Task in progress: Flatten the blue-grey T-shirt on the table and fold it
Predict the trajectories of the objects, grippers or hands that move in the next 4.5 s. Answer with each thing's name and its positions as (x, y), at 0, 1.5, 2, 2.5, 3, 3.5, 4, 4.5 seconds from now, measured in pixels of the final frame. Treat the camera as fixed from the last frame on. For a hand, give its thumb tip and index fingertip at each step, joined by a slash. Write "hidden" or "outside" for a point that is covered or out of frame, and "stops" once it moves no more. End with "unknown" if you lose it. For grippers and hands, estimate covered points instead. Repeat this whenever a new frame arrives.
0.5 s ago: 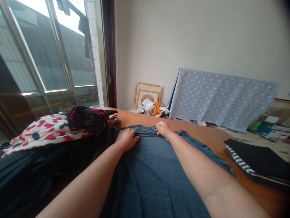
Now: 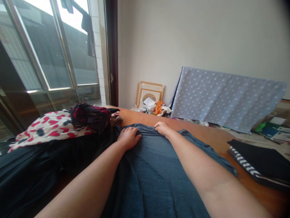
blue-grey T-shirt: (153, 173) (156, 174) (156, 174) (155, 174) (155, 174) (154, 173) (159, 173) (159, 173)
right hand: (156, 130)/(154, 128) (157, 133)/(153, 132) (156, 134)/(154, 134) (161, 126)/(160, 126) (163, 121)/(163, 120) (166, 125)/(167, 122) (181, 130)/(180, 130) (198, 161)/(194, 160)

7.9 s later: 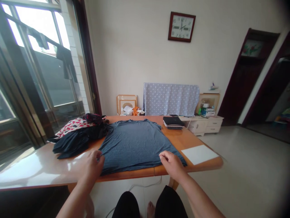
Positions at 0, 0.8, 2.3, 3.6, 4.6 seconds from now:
left hand: (103, 156)/(102, 155) (140, 162)/(141, 161) (140, 165)/(142, 163) (155, 162)/(157, 160) (147, 168)/(147, 170)
right hand: (163, 158)/(161, 160) (186, 161)/(184, 159) (182, 159)/(182, 153) (187, 158)/(185, 156) (190, 163)/(188, 156)

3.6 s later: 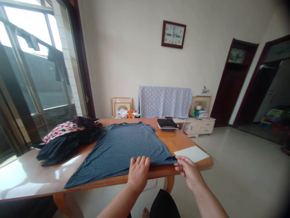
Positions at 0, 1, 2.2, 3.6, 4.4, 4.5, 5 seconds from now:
blue-grey T-shirt: (127, 147) (126, 147) (127, 149) (121, 152) stops
left hand: (146, 165)/(149, 163) (137, 172)/(137, 173) (127, 177)/(130, 180) (61, 175)/(63, 177) (64, 178)/(61, 184) (64, 179)/(61, 185) (98, 176)/(100, 175)
right hand: (178, 160)/(177, 157) (182, 165)/(180, 157) (182, 168)/(181, 169) (129, 180)/(127, 180) (125, 177)/(128, 184) (125, 179)/(125, 185) (126, 179)/(123, 181)

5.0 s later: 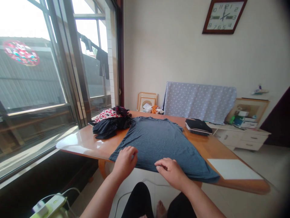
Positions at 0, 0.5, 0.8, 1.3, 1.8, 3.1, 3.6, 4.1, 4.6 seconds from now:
left hand: (135, 156)/(136, 156) (148, 171)/(153, 169) (150, 168)/(152, 169) (153, 162)/(151, 167) (151, 166)/(152, 166) (159, 169)/(160, 171) (160, 163)/(159, 166) (154, 166)/(154, 166) (152, 169)/(154, 167)
right hand: (159, 167)/(156, 167) (175, 170)/(172, 165) (168, 177)/(165, 165) (163, 170)/(162, 166) (165, 165)/(164, 170) (197, 174)/(193, 170) (218, 173)/(216, 166) (221, 172)/(219, 166) (194, 164)/(193, 163)

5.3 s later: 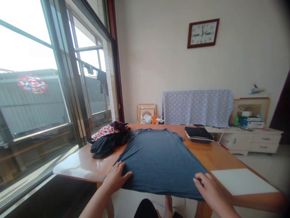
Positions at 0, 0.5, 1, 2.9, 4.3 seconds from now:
blue-grey T-shirt: (154, 157) (154, 156) (156, 148) stops
left hand: (131, 172)/(126, 164) (127, 157)/(123, 159) (132, 138)/(132, 138) (166, 141)/(164, 139) (166, 141)/(164, 139)

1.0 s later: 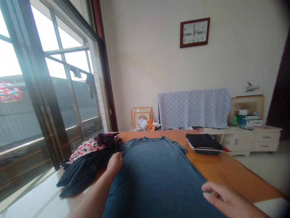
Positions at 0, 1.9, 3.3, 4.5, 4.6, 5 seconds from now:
blue-grey T-shirt: (152, 174) (150, 166) (151, 168) (150, 169) (150, 169) (150, 162)
left hand: (121, 156)/(122, 155) (166, 157)/(163, 152) stops
right hand: (203, 188)/(203, 192) (181, 144)/(180, 144) (178, 144)/(179, 144) (177, 143)/(180, 143) (179, 139)/(180, 140) (182, 137)/(183, 137)

